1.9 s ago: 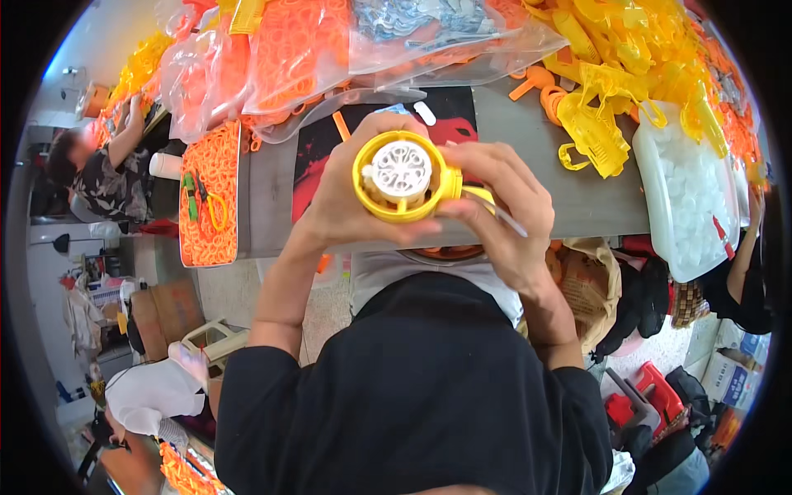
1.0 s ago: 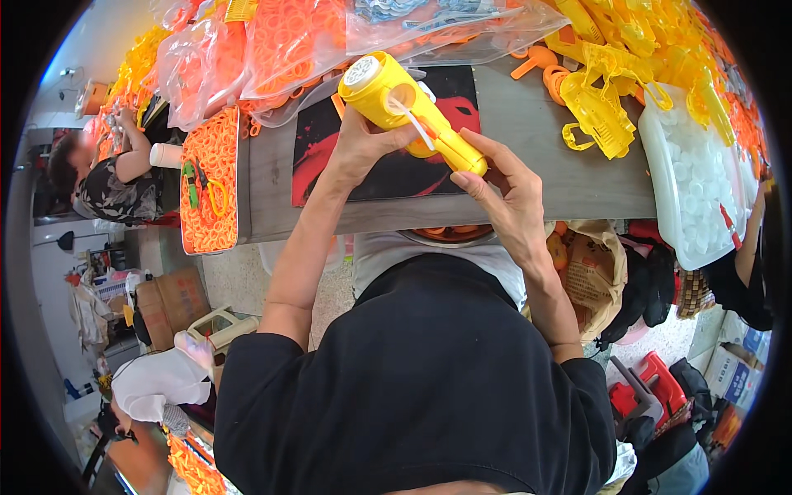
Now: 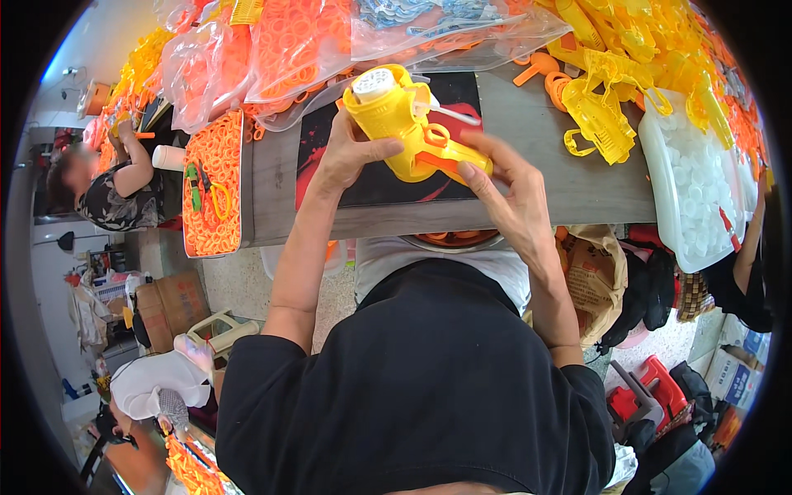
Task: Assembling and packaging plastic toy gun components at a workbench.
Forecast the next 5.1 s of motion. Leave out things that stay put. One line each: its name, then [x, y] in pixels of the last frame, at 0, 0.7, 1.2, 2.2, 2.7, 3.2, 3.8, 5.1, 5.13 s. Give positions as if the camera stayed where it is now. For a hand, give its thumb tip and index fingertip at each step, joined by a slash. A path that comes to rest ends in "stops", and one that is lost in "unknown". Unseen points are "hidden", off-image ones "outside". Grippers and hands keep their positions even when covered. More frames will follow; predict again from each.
yellow toy bubble gun: [408, 129] [406, 135] [431, 133] [449, 138] [448, 136] [445, 130] [437, 136] [376, 116] [375, 117]
yellow gun shell half: [398, 136] [401, 149] [436, 143] [451, 146] [450, 145] [447, 138] [440, 147] [368, 126] [367, 128]
left hand: [402, 147]/[395, 91] [426, 177]/[409, 92] [450, 166]/[438, 100] [453, 166]/[472, 103] [451, 165]/[468, 99] [456, 164]/[447, 84] [443, 145]/[428, 115] [373, 140]/[370, 75] [374, 142]/[371, 77]
right hand: [459, 167]/[465, 133] [431, 150]/[438, 110] [490, 125]/[497, 90] [468, 131]/[483, 135] [466, 130]/[481, 134] [455, 123]/[471, 102] [458, 134]/[463, 100] [434, 159]/[436, 109] [428, 154]/[429, 104]

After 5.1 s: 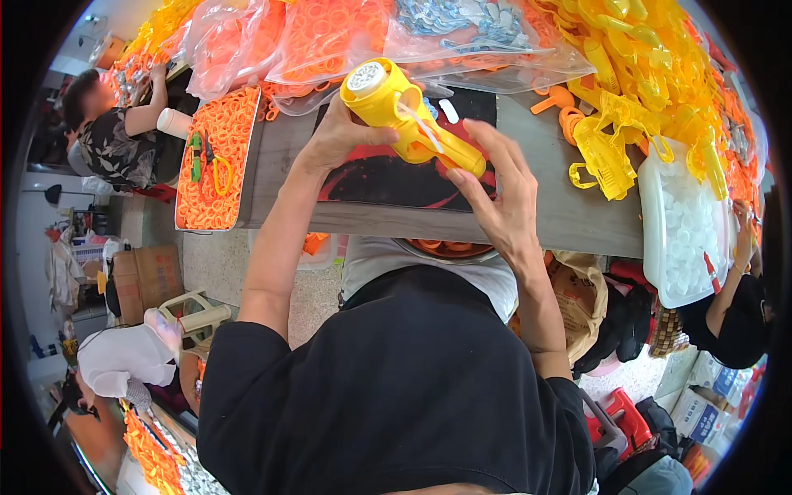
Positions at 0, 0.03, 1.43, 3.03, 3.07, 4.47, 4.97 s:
yellow toy bubble gun: [403, 116] [404, 118] [412, 153] [396, 150] [396, 150] [428, 145] [440, 160]
yellow gun shell half: [394, 125] [394, 126] [417, 143] [340, 137] [325, 133] [297, 136] [297, 136]
yellow gun shell half: [605, 157] [605, 157] [605, 157] [605, 157] [605, 157] [605, 157] [537, 98]
left hand: [399, 139]/[404, 76] [399, 141]/[404, 79] [423, 155]/[454, 99] [324, 120]/[339, 101] [304, 123]/[313, 103] [419, 166]/[426, 154] [461, 112]/[479, 72]
right hand: [454, 167]/[465, 121] [449, 162]/[460, 115] [462, 131]/[449, 123] [434, 152]/[434, 136] [435, 153]/[435, 135] [597, 192]/[601, 171] [571, 125]/[568, 116]

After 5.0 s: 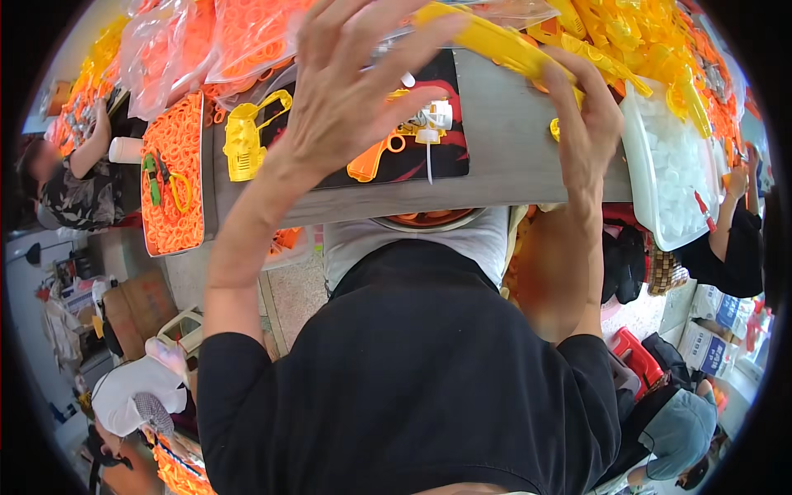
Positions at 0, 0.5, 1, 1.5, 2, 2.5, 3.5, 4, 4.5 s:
yellow toy bubble gun: [403, 129] [396, 119] [402, 118] [405, 122] [407, 120] [413, 124] [347, 82] [363, 89] [379, 93]
yellow gun shell half: [505, 47] [398, 111] [401, 112] [403, 117] [404, 117] [415, 125] [333, 94] [349, 105] [367, 113]
left hand: [421, 72]/[436, 24] [398, 135]/[416, 81] [397, 133]/[418, 90] [392, 138]/[416, 94] [397, 134]/[389, 86] [422, 151]/[422, 97] [345, 114]/[337, 54] [349, 122]/[331, 34] [369, 114]/[348, 53]
right hand: [547, 73]/[543, 64] [450, 135]/[452, 83] [437, 136]/[439, 82] [437, 140]/[442, 86] [436, 142]/[443, 99] [401, 146]/[410, 76] [419, 126]/[413, 88] [438, 133]/[433, 83] [472, 142]/[455, 101]

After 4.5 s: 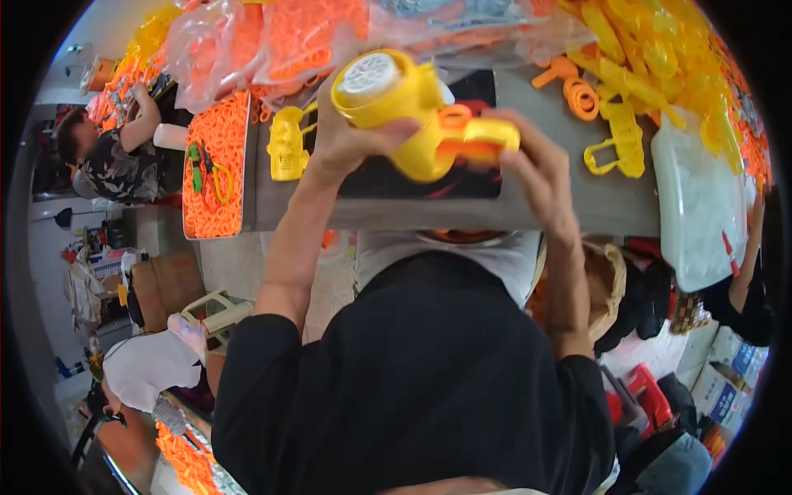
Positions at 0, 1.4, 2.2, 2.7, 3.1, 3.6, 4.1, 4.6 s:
yellow toy bubble gun: [411, 119] [369, 119] [223, 191] [211, 131] [379, 77] [341, 102] [383, 116] [353, 120]
yellow gun shell half: [288, 141] [288, 141] [307, 127] [305, 123] [646, 326] hidden hidden hidden
yellow gun shell half: [402, 134] [358, 129] [219, 202] [203, 143] [365, 88] [333, 116] [376, 125] [344, 130]
left hand: [401, 138]/[388, 76] [357, 139]/[339, 83] [203, 203]/[208, 173] [184, 137]/[200, 92] [366, 60]/[378, 37] [323, 87]/[334, 69] [373, 99]/[358, 76] [366, 130]/[332, 90]
right hand: [498, 167]/[487, 127] [459, 150]/[444, 122] [295, 162]/[291, 153] [325, 168]/[326, 157] [638, 343]/[639, 333] [655, 159]/[651, 155] [626, 223]/[625, 218] [619, 305]/[621, 296]

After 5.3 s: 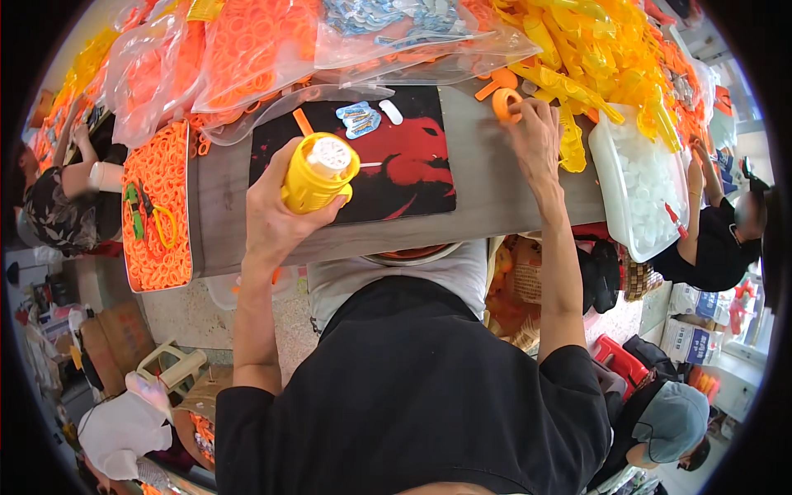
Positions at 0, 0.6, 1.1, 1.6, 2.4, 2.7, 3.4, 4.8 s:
yellow toy bubble gun: [318, 177] [396, 146] [392, 134] [412, 199] [239, 207] [255, 172] [332, 128] [385, 175]
yellow gun shell half: [312, 191] [399, 151] [394, 138] [416, 204] [235, 212] [259, 174] [343, 127] [386, 197]
orange nozzle ring: [506, 105] [436, 133] [435, 119] [453, 195] [186, 180] [211, 143] [302, 89] [341, 140]
flat orange cover strip: [303, 123] [303, 123] [303, 123] [303, 123] [333, 119] [348, 118] hidden hidden
left hand: [343, 196]/[310, 138] [407, 180]/[411, 116] [409, 166]/[413, 106] [410, 219]/[459, 158] [195, 214]/[223, 172] [203, 168]/[247, 131] [354, 133]/[298, 94] [375, 198]/[356, 115]
right hand: [507, 125]/[512, 113] [449, 154]/[427, 105] [425, 107]/[427, 100] [439, 117]/[414, 119] [309, 129]/[310, 114] [345, 121]/[337, 114] [349, 168]/[363, 108] [461, 151]/[430, 161]

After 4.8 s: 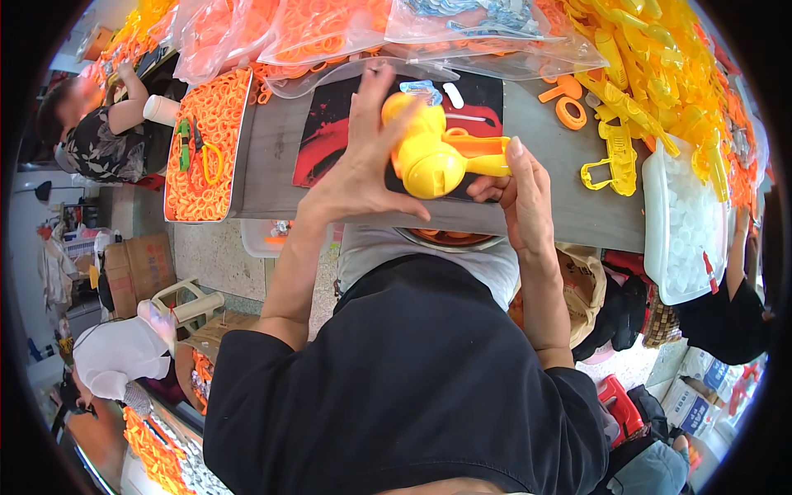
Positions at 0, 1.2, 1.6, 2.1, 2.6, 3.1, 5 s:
yellow toy bubble gun: [433, 151] [403, 134] [441, 142] [458, 164] [467, 167] [420, 142] [304, 200]
yellow gun shell half: [431, 173] [392, 152] [433, 158] [452, 171] [466, 173] [407, 155] [307, 216]
orange nozzle ring: [396, 109] hidden hidden hidden hidden hidden [314, 251]
orange round cap with stem: [568, 87] [550, 88] [537, 107] [479, 156] hidden hidden hidden
clear bag of blue stickers: [474, 25] [474, 25] [474, 25] [474, 25] [474, 25] [463, 0] [466, 1]
left hand: [420, 172]/[414, 88] [413, 164]/[392, 108] [446, 173]/[432, 118] [465, 184]/[479, 121] [474, 200]/[486, 148] [430, 169]/[410, 109] [309, 192]/[278, 169]
right hand: [511, 142]/[480, 147] [545, 93]/[553, 68] [553, 93]/[541, 91] [498, 116]/[485, 106] [463, 115]/[460, 126] [548, 42]/[543, 28] [331, 54]/[340, 28]

